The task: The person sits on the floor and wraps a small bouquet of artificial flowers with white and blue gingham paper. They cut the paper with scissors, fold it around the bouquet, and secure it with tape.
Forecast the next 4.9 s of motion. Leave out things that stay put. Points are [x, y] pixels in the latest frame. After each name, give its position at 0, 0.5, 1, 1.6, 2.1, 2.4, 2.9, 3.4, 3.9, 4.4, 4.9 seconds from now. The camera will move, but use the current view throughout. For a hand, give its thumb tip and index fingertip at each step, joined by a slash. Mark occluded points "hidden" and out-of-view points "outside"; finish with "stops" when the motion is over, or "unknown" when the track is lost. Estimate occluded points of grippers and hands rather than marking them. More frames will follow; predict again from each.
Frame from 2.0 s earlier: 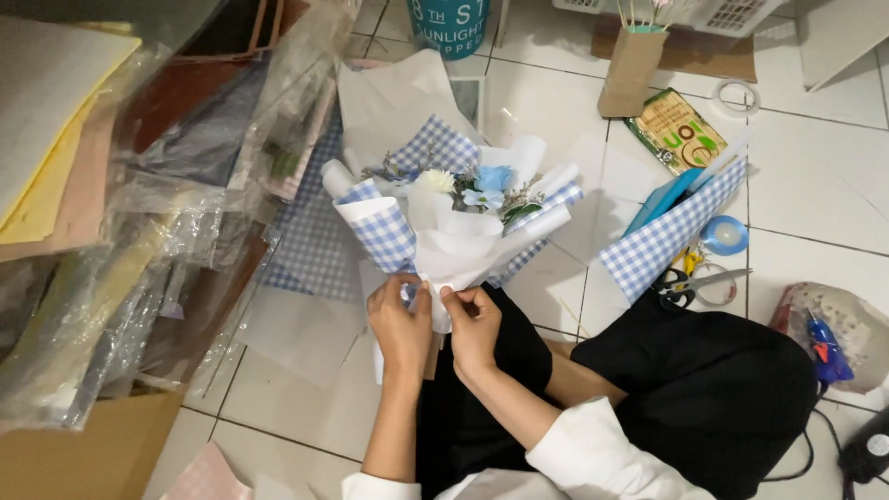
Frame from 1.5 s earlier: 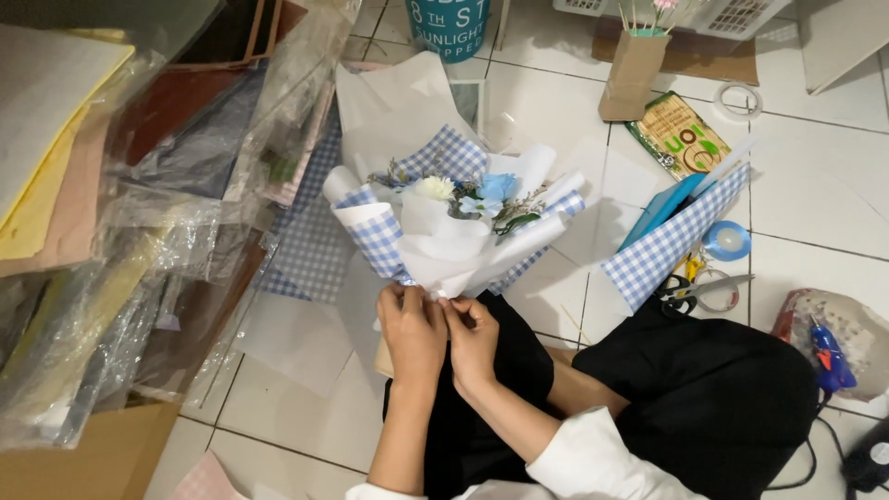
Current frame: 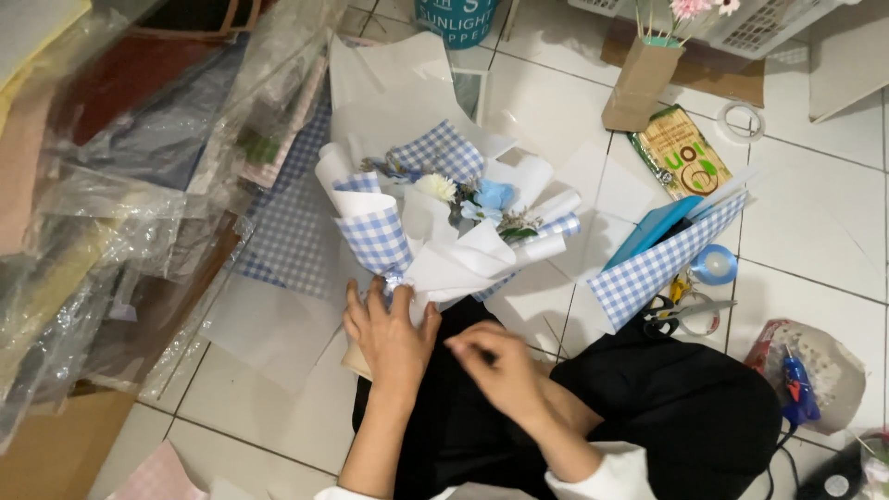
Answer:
flower bouquet wrapped in white and blue gingham paper: [438, 233] [438, 224] [435, 218] [436, 217] [441, 223] [437, 222] [440, 221] [424, 213] [435, 219] [433, 214] [437, 210]
small blue gingham paper sheet with white back: [664, 261] [664, 261] [664, 261] [664, 261] [664, 261] [664, 261] [664, 261] [664, 261] [664, 261] [704, 237] [704, 296]
right hand: [455, 344]/[447, 345] [438, 298]/[446, 285] [442, 251]/[464, 252] [491, 256]/[472, 241] [474, 271]/[462, 276] [469, 291]/[470, 289] [497, 262]/[496, 255] [422, 212]/[434, 222] [575, 251]/[568, 240] [610, 265]/[629, 248] [694, 276]/[700, 263]

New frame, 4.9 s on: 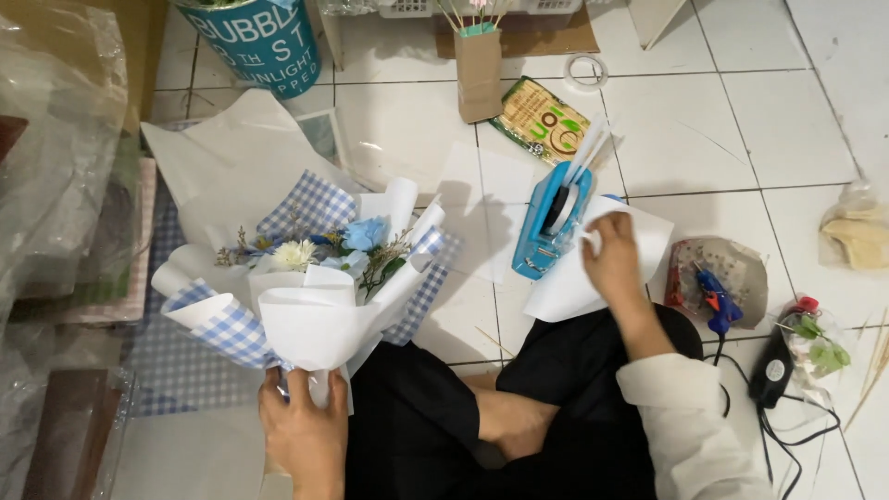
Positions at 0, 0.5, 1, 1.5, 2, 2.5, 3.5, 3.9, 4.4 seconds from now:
flower bouquet wrapped in white and blue gingham paper: [313, 285] [313, 286] [320, 285] [330, 294] [330, 292] [332, 289] [335, 293] [331, 292] [319, 290]
small blue gingham paper sheet with white back: [597, 264] [603, 255] [550, 254] stops
left hand: [331, 373]/[302, 373] [328, 371]/[303, 366] [331, 368]/[309, 365] [338, 369]/[314, 364] [345, 367]/[322, 357] [345, 369]/[323, 354] [340, 371]/[317, 362] [338, 370]/[313, 362] [322, 377]/[301, 372]
right hand: [588, 242]/[589, 229] [541, 299]/[564, 290] [543, 262]/[541, 258] [493, 287]/[477, 268] [283, 368]/[259, 336] [290, 373]/[268, 338] [390, 392]/[383, 382] [376, 366]/[380, 362] [353, 370]/[351, 366]

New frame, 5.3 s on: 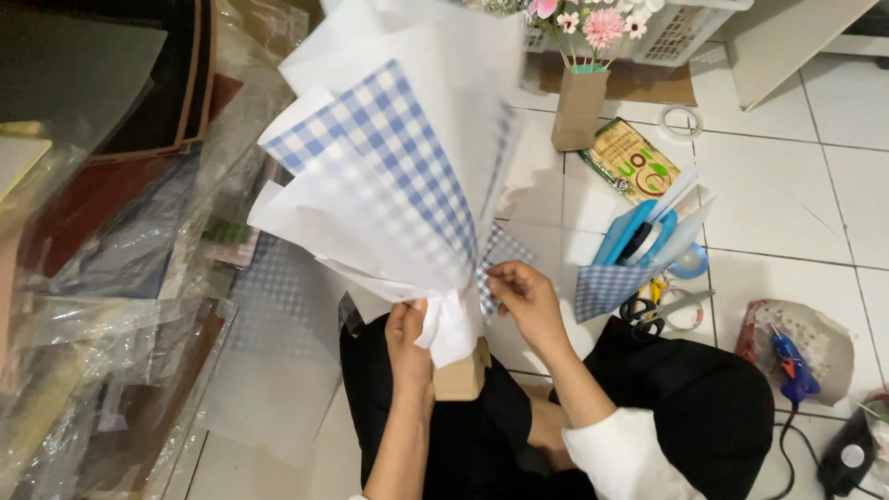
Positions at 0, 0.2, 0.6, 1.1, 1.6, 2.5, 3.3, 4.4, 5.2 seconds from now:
flower bouquet wrapped in white and blue gingham paper: [410, 201] [493, 202] [524, 220] [513, 247] [516, 243] [523, 217] [530, 220] [517, 258] [515, 242]
left hand: [424, 301]/[427, 293] [475, 302]/[467, 297] [489, 301]/[494, 308] [527, 306]/[516, 307] [526, 291]/[503, 296] [556, 259]/[516, 265] [568, 283]/[551, 276] [545, 333]/[518, 313] [513, 312]/[534, 306]
right hand: [482, 289]/[488, 279] [455, 336]/[498, 279] [506, 337]/[532, 307] [539, 348]/[524, 307] [556, 298]/[554, 296] [621, 273]/[625, 281] [563, 287]/[560, 293] [622, 276]/[616, 277] [665, 277]/[661, 276]

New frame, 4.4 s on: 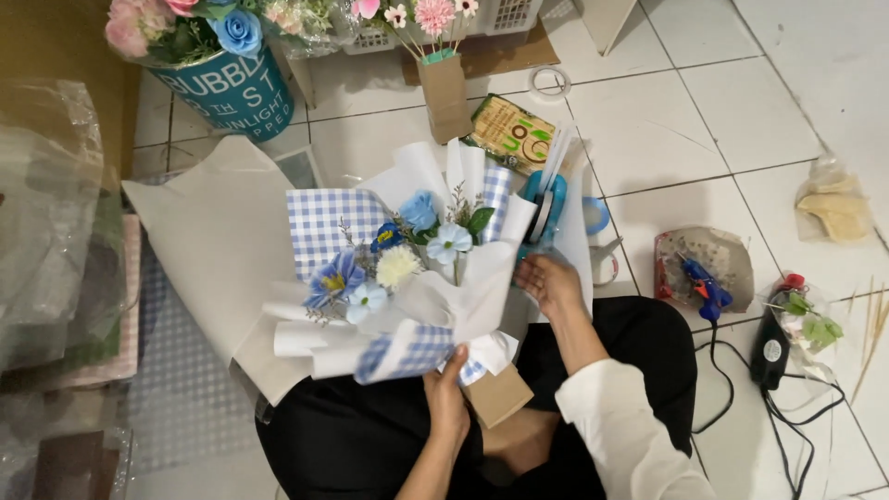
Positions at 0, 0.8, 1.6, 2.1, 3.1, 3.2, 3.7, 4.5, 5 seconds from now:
flower bouquet wrapped in white and blue gingham paper: [417, 278] [407, 263] [430, 264] [461, 250] [478, 238] [477, 237] [462, 238] [440, 250] [453, 247]
left hand: [463, 348]/[438, 331] [424, 338]/[447, 322] [474, 317]/[450, 317] [426, 337]/[424, 316] [456, 344]/[435, 367] [471, 345]/[454, 371] [498, 390]/[474, 384] [482, 329]/[441, 295] [479, 319]/[449, 301]
right hand: [531, 257]/[527, 258] [563, 251]/[561, 251] [461, 336]/[467, 298] [500, 326]/[490, 298] [494, 329]/[520, 289] [489, 330]/[517, 290] [482, 345]/[488, 306] [503, 347]/[511, 336] [519, 347]/[527, 364]

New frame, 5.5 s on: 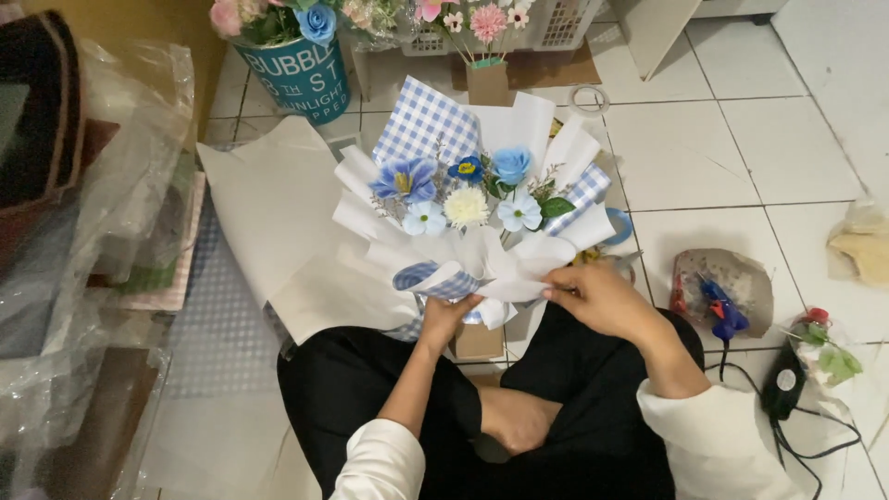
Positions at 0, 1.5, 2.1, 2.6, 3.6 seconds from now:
flower bouquet wrapped in white and blue gingham paper: [472, 222] [438, 229] [442, 220] [438, 206] [445, 202]
small blue gingham paper sheet with white back: [560, 253] [560, 253] [560, 253] [560, 253] [609, 240]
left hand: [492, 293]/[466, 273] [487, 294]/[465, 278] [474, 279]/[447, 263] [458, 248]/[441, 260] [462, 273]/[445, 276]
right hand: [549, 294]/[540, 289] [470, 353]/[465, 343] [545, 259]/[546, 253] [526, 279]/[553, 247] [622, 268]/[639, 282]

